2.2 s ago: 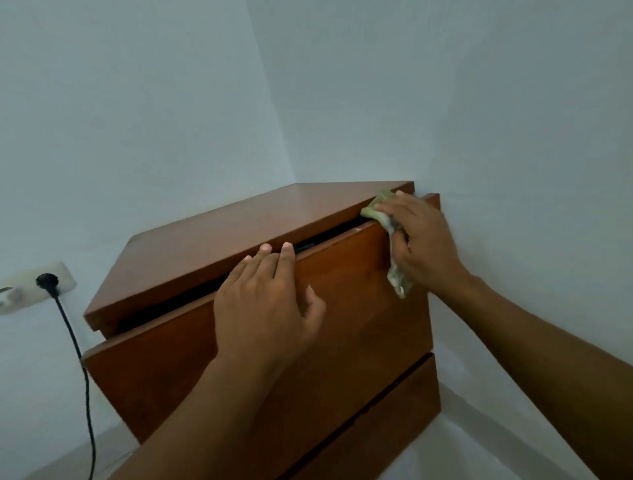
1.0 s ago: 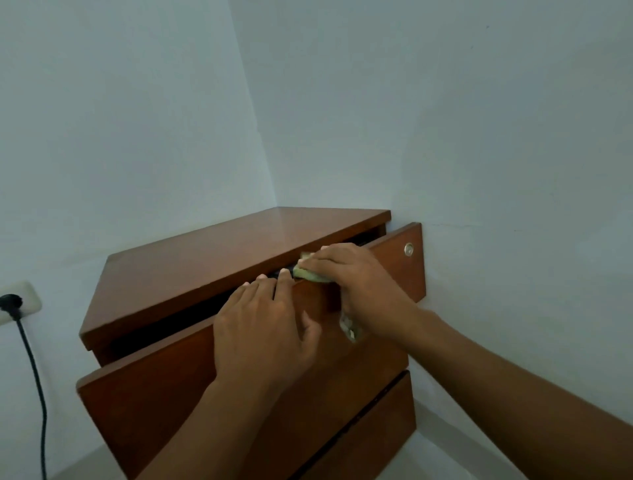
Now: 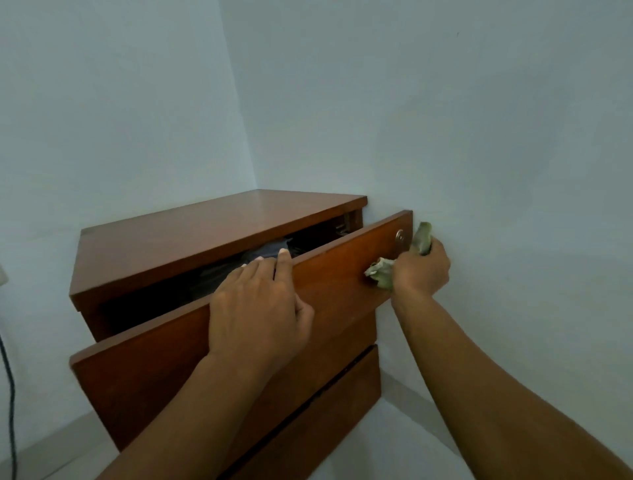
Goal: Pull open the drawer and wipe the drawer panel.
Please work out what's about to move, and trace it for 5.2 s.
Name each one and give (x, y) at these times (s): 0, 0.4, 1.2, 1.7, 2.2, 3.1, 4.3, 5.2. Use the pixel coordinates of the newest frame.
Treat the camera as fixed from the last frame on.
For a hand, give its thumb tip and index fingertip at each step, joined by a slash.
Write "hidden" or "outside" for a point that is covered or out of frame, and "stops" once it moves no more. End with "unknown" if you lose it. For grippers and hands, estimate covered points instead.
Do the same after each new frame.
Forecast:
green and white striped cloth: (398, 260) (277, 283) (373, 290) (375, 272) (367, 314) (325, 292) (313, 256) (323, 247)
wooden drawer with lock: (282, 325) (283, 318) (284, 316) (275, 313) (288, 311) (295, 298) (281, 306) (275, 306)
left hand: (303, 290)/(285, 248) (266, 271)/(262, 233) (272, 271)/(286, 236) (273, 268)/(286, 239) (271, 260)/(275, 237) (192, 284)/(205, 257) (189, 280)/(195, 252) (191, 284)/(193, 249)
right hand: (418, 255)/(425, 235) (283, 304)/(293, 262) (378, 301)/(394, 277) (378, 276)/(397, 261) (377, 321)/(383, 301) (324, 301)/(341, 275) (315, 265)/(328, 233) (327, 251)/(335, 224)

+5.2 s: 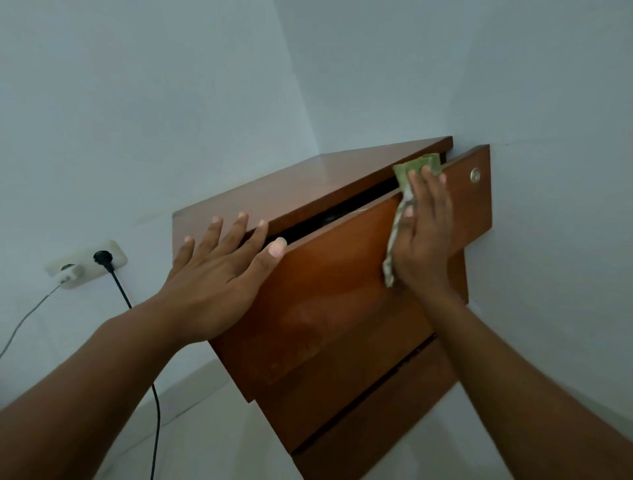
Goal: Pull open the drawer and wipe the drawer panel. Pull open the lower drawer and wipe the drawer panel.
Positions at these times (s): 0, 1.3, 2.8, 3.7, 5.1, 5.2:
green and white striped cloth: (405, 200) (460, 221) (389, 258) (384, 269) (399, 327) (416, 311)
wooden drawer with lock: (356, 269) (361, 266) (345, 252) stops
plain wooden drawer: (361, 356) (361, 356) (361, 356) (382, 351) (406, 380) (404, 376)
left hand: (273, 246)/(270, 214) (278, 249)/(263, 206) (330, 383)/(285, 339) (358, 373)/(280, 321) (358, 420)/(299, 344) (369, 408)/(317, 333)
right hand: (411, 205)/(417, 171) (482, 222)/(480, 200) (398, 263)/(393, 235) (396, 272)/(385, 245) (412, 323)/(399, 311) (429, 309)/(415, 298)

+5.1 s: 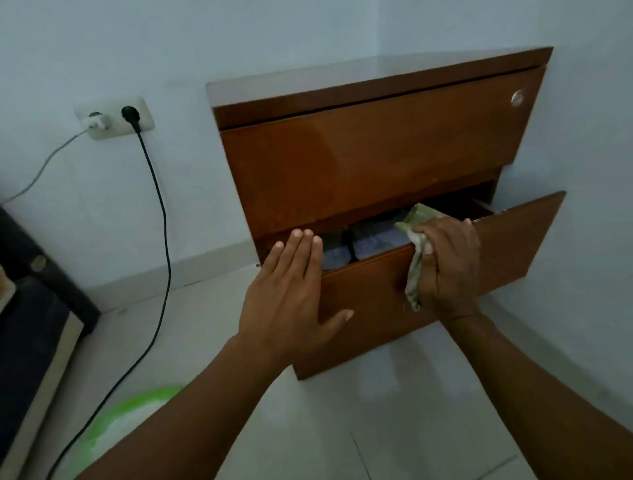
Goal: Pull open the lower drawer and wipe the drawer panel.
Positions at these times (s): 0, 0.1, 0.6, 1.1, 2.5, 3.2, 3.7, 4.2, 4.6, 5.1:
green and white striped cloth: (417, 242) (439, 233) (519, 202) (440, 219) (360, 236) (443, 254) (331, 247) (441, 254) (309, 281) (439, 242)
plain wooden drawer: (410, 287) (409, 284) (405, 283) (398, 285) (380, 248) stops
left hand: (358, 304)/(318, 229) (370, 298)/(338, 223) (424, 263)/(405, 199) (425, 272)/(401, 191) (330, 222)/(347, 187) (326, 228)/(347, 191) (290, 233)/(309, 196) (319, 241)/(340, 204) stops
right hand: (433, 240)/(422, 228) (454, 233)/(441, 222) (543, 193)/(527, 195) (461, 224)/(447, 213) (337, 255)/(358, 228) (443, 262)/(463, 247) (314, 264)/(338, 238) (438, 253)/(459, 250) (296, 298)/(306, 274) (433, 243)/(456, 238)

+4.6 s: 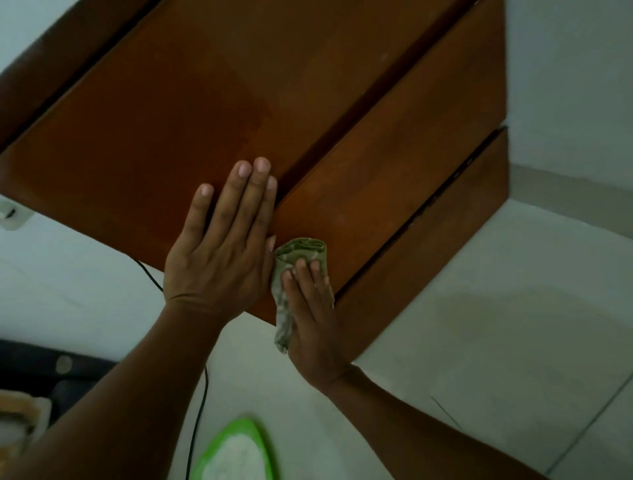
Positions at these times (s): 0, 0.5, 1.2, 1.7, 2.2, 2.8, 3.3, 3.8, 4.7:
green and white striped cloth: (295, 277) (438, 139) (332, 176) (480, 103) (366, 116) (374, 128) (379, 131) (380, 128) (383, 281)
plain wooden drawer: (415, 252) (415, 252) (415, 252) (415, 252) (415, 252) (415, 252) (394, 278) (418, 283) (431, 284)
left hand: (272, 229)/(264, 169) (271, 229)/(263, 169) (271, 230)/(263, 171) (270, 229)/(261, 170) (334, 329)/(326, 282) (379, 330)/(350, 293) (388, 315)/(333, 284) (400, 305)/(334, 278) (374, 373)/(340, 323)
right hand: (290, 306)/(288, 271) (431, 145)/(460, 121) (324, 203)/(327, 157) (485, 112)/(505, 79) (363, 169)/(361, 123) (379, 176)/(369, 133) (380, 177)/(373, 137) (392, 180)/(376, 138) (405, 294)/(377, 282)

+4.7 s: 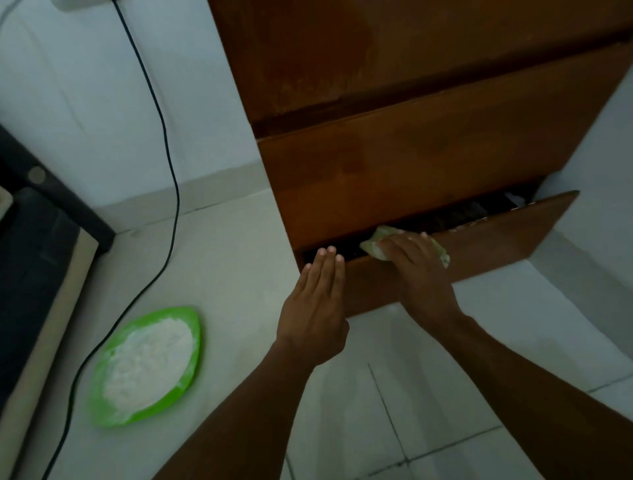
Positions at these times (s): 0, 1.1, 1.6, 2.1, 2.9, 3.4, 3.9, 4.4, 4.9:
green and white striped cloth: (391, 243) hidden (533, 192) (500, 226) (335, 257) (436, 261) (431, 227) (473, 253) (347, 259)
plain wooden drawer: (440, 257) hidden (461, 251) (461, 248) (438, 224) stops

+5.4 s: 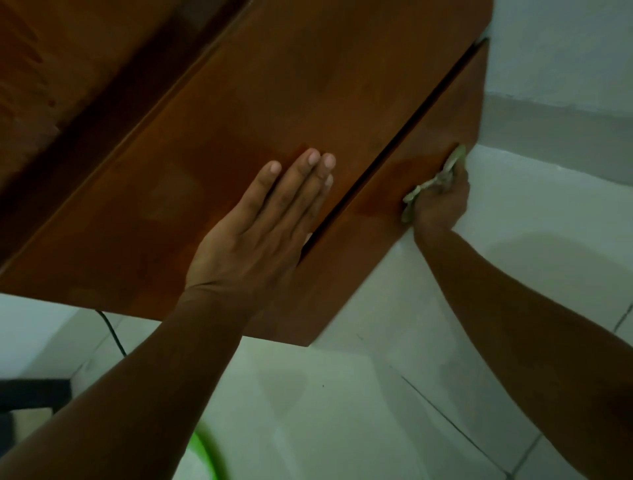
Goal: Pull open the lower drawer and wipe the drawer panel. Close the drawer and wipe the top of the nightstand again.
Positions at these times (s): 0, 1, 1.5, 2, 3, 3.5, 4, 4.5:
green and white striped cloth: (438, 180) (426, 198) (444, 193) (466, 187) outside hidden hidden hidden
right hand: (441, 177)/(452, 163) (431, 203)/(445, 180) unknown

